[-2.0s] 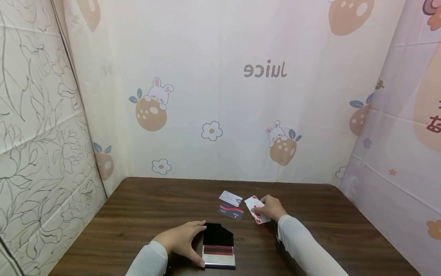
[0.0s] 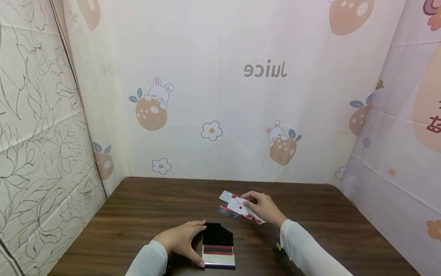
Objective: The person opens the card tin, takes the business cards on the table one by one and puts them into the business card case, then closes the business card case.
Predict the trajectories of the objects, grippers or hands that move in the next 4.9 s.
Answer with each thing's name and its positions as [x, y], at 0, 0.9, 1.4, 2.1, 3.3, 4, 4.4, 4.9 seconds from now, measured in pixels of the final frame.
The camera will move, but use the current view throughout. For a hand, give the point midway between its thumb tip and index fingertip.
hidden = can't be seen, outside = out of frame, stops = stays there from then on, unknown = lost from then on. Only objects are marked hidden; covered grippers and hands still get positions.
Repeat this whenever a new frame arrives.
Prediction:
white business card with red flowers: [240, 207] [221, 227] [218, 234] [218, 244] [218, 247] stops
right hand: [249, 202] [229, 221] [225, 229] [224, 237] [224, 247] stops

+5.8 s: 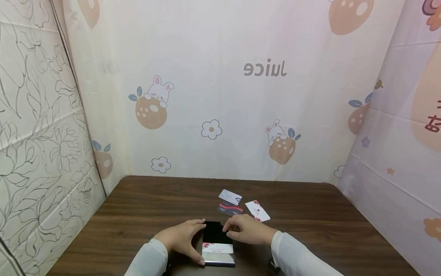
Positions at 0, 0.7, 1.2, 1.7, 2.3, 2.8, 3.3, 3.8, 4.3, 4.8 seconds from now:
white business card with red flowers: [258, 211] [258, 211] [258, 211] [256, 209] [256, 208] [258, 211] [259, 209] [258, 209] [255, 209] [248, 210]
right hand: [231, 236] [250, 219] [261, 213] [265, 213] [265, 214] [269, 213] [269, 210] [267, 208] [263, 208] [257, 207]

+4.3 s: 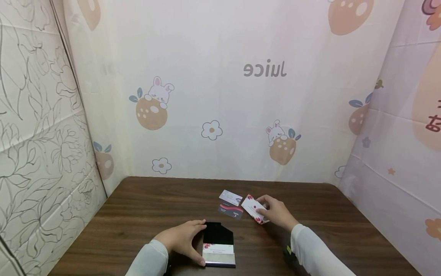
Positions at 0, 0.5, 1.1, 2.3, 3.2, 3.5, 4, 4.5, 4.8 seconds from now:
white business card with red flowers: [255, 209] [247, 210] [235, 214] [219, 237] [219, 243] [218, 245] [218, 248] stops
right hand: [264, 208] [258, 208] [246, 210] [228, 231] [228, 239] [228, 242] [228, 248] stops

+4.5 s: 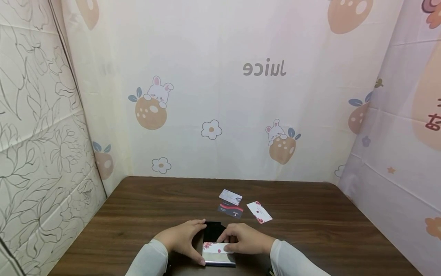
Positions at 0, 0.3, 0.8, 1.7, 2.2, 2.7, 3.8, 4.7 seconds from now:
right hand: [227, 248] [227, 249] [228, 249] [232, 240] [240, 229] [251, 220] [267, 213] [269, 215]

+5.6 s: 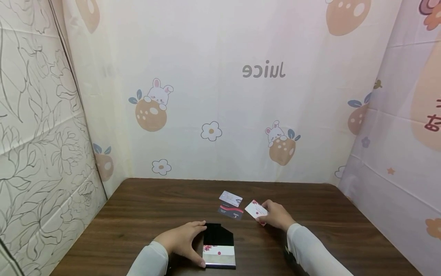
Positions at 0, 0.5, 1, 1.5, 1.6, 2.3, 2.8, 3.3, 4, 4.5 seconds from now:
white business card with red flowers: [256, 212] [255, 211] [256, 211] [256, 210] [256, 209] [245, 210] [233, 216] [224, 225] [219, 237] [219, 241]
right hand: [267, 215] [268, 212] [271, 209] [271, 207] [270, 206] [257, 206] [246, 212] [235, 220] [231, 230] [230, 235]

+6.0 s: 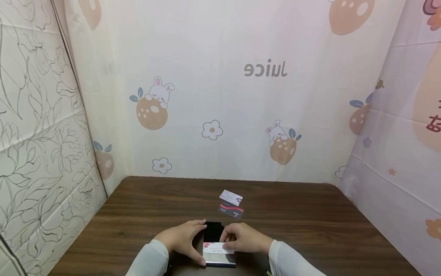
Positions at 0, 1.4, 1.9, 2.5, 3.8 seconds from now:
right hand: [228, 248] [228, 246] [233, 231] [239, 218] [243, 213]

